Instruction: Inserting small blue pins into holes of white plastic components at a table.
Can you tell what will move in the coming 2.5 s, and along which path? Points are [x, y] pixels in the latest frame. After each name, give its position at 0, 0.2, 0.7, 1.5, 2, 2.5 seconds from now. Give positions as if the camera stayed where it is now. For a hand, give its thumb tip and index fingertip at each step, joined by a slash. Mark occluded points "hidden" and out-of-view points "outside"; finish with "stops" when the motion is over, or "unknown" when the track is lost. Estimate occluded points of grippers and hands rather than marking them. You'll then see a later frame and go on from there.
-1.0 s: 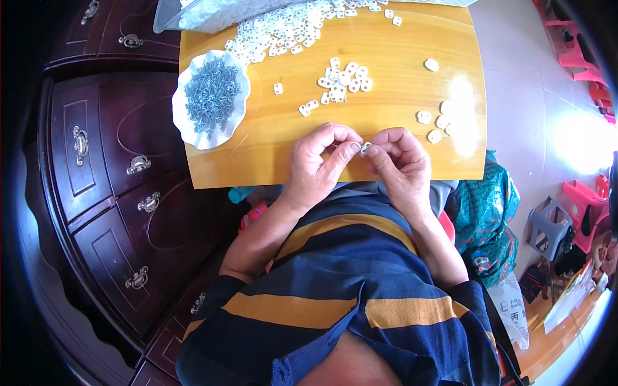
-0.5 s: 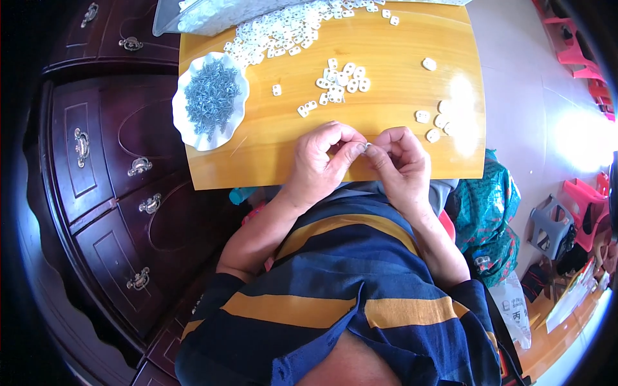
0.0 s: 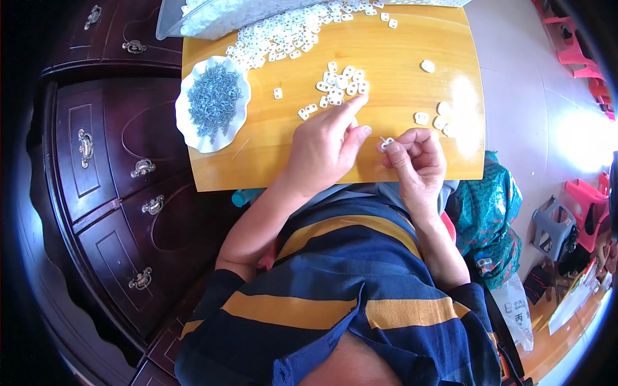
small white plastic component with pins: [386, 144] [392, 143] [398, 143] [396, 144] [420, 141] [413, 147]
white oval two-hole plastic component: [363, 87] [364, 87] [359, 127] [360, 131] [415, 182] hidden
left hand: [367, 129]/[365, 99] [368, 124]/[368, 88] [358, 138]/[358, 117] [357, 137]/[358, 133] [408, 185]/[416, 174] [411, 197]/[413, 188]
right hand: [392, 145]/[398, 139] [398, 145]/[404, 138] [404, 145]/[410, 141] [403, 147]/[408, 142] [426, 143]/[430, 140] [420, 149]/[424, 147]

